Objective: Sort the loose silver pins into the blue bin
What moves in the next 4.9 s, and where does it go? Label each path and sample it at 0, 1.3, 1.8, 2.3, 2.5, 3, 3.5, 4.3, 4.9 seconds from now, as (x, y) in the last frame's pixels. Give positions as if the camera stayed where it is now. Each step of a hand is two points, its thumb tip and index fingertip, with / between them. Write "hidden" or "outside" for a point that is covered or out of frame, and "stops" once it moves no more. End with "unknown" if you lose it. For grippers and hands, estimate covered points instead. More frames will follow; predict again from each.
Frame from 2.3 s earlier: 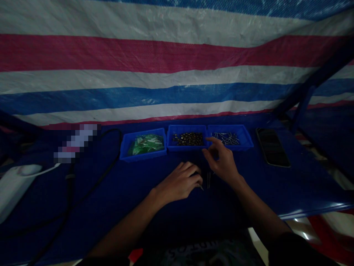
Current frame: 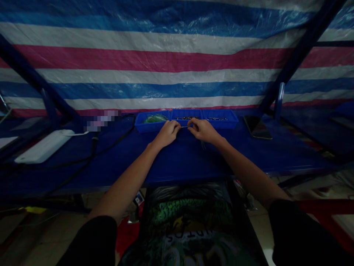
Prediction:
silver pin: (199, 145) (199, 145) (200, 145) (190, 129) (191, 128) (191, 125) hidden hidden hidden
silver pin: (209, 138) (209, 138) (209, 138) (209, 138) (209, 138) (209, 138) (209, 138) (194, 125) (195, 125)
left hand: (180, 127)/(181, 129) (202, 140)/(199, 137) (197, 143)/(198, 143) (187, 128)/(188, 131) (188, 126)/(188, 131) (189, 125)/(190, 130) (209, 137)/(205, 134) (189, 127)/(190, 129) (193, 128)/(193, 129)
right hand: (190, 130)/(188, 128) (213, 111)/(217, 99) (198, 119)/(200, 109) (194, 131)/(194, 128) (195, 129)/(195, 129) (193, 125)/(196, 130) (217, 112)/(224, 104) (197, 127)/(196, 125) (198, 122)/(200, 126)

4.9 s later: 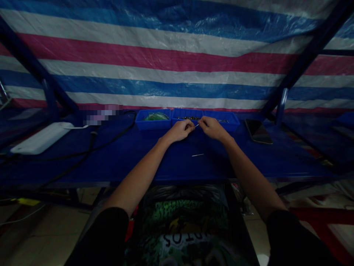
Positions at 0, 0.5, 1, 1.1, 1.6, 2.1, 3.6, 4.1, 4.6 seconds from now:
blue plastic bin: (187, 116) (187, 116) (187, 116) (187, 116) (187, 116) (187, 116) (190, 127) (188, 126) (181, 121)
blue plastic bin: (223, 120) (223, 120) (223, 120) (223, 120) (223, 120) (223, 120) (225, 123) (216, 117) (218, 114)
silver pin: (197, 155) (201, 151) (194, 140) (191, 133) (190, 128) (192, 121) hidden hidden hidden
pile of brass fittings: (188, 118) (188, 118) (188, 118) (188, 118) (188, 118) (188, 118) (189, 128) (188, 128) (180, 121)
left hand: (194, 128)/(194, 129) (199, 153)/(198, 148) (188, 140)/(189, 141) (186, 134)/(187, 136) (186, 127)/(187, 132) (186, 126)/(188, 130) (184, 119)/(181, 124) (182, 121)/(176, 129) (179, 109)/(175, 116)
right hand: (199, 122)/(201, 127) (222, 111)/(227, 105) (198, 123)/(198, 123) (195, 129)/(196, 129) (194, 130)/(194, 129) (198, 122)/(199, 123) (240, 113)/(240, 114) (236, 112)/(236, 113) (234, 110)/(234, 112)

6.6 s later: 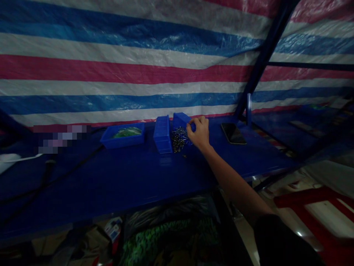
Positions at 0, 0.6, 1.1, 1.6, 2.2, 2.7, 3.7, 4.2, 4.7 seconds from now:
blue plastic bin: (163, 134) (163, 134) (164, 132) (161, 131) (160, 131) (162, 129) (164, 120) (165, 119) (164, 123)
blue plastic bin: (184, 126) (183, 125) (186, 126) (185, 125) (188, 125) (189, 123) (201, 118) hidden hidden
right hand: (190, 125)/(190, 124) (190, 124)/(190, 124) (186, 128)/(194, 120) (190, 128)/(194, 117) (194, 126)/(197, 116) (196, 127)/(197, 116) (214, 114)/(216, 110) unknown

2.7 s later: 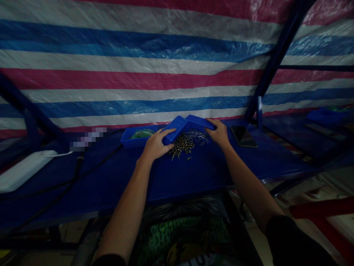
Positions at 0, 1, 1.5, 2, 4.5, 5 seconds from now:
blue plastic bin: (174, 130) (175, 122) (176, 122) (175, 126) (175, 130) (175, 130)
blue plastic bin: (199, 124) (210, 120) hidden hidden (206, 129) (206, 129)
left hand: (173, 146)/(175, 129) (166, 117)/(165, 112) (183, 125)/(181, 124) (181, 132)/(183, 132) unknown
right hand: (206, 128)/(207, 118) (223, 116)/(226, 112) unknown

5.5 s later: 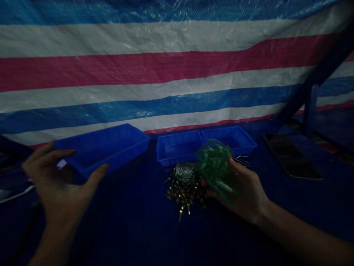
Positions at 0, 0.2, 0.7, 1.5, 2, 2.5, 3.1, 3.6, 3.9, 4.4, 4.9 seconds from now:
blue plastic bin: (102, 150) (112, 152) (130, 148) (131, 155) (127, 155) (126, 166) (123, 174) stops
bunch of green plastic bags: (217, 170) (214, 173) (201, 180) (199, 189) (193, 194) (189, 199) (193, 218) stops
small clear plastic bag: (185, 172) (185, 172) (185, 172) hidden hidden hidden (175, 180) (172, 156) (178, 169) (181, 161) (181, 167)
left hand: (105, 166)/(70, 150) (111, 167)/(84, 156) (117, 165)/(116, 156) (183, 192)/(190, 183) (143, 160)/(142, 150) (148, 166)/(150, 158) (162, 176)/(174, 167) (168, 164)/(164, 151) (170, 171)/(173, 164) (176, 172)/(181, 164) (176, 171)/(179, 165)
right hand: (226, 158)/(205, 162) (215, 164)/(208, 158) (200, 195)/(196, 169) (202, 196)/(197, 185) (198, 204)/(195, 188) (193, 206)/(194, 196) (181, 175)/(179, 170) (189, 158)/(188, 145) (197, 153)/(186, 155) (191, 164)/(190, 149) (189, 167)/(185, 158)

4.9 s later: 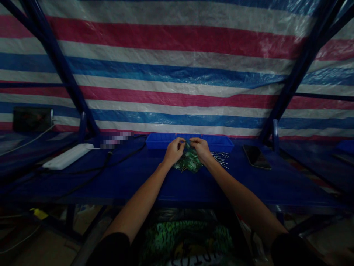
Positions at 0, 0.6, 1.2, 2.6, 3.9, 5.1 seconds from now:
small clear plastic bag: (187, 144) (185, 138) (188, 141) (188, 141) (178, 162) (185, 142)
left hand: (184, 143)/(186, 142) (179, 137)/(182, 144) (185, 145)/(190, 143) (183, 143)/(186, 135) (176, 139)/(172, 134) (184, 142)/(185, 146)
right hand: (191, 143)/(190, 140) (191, 141)/(188, 141) (192, 136)/(189, 141) (191, 138)/(190, 141) (179, 168)/(175, 157) (187, 149)/(186, 146)

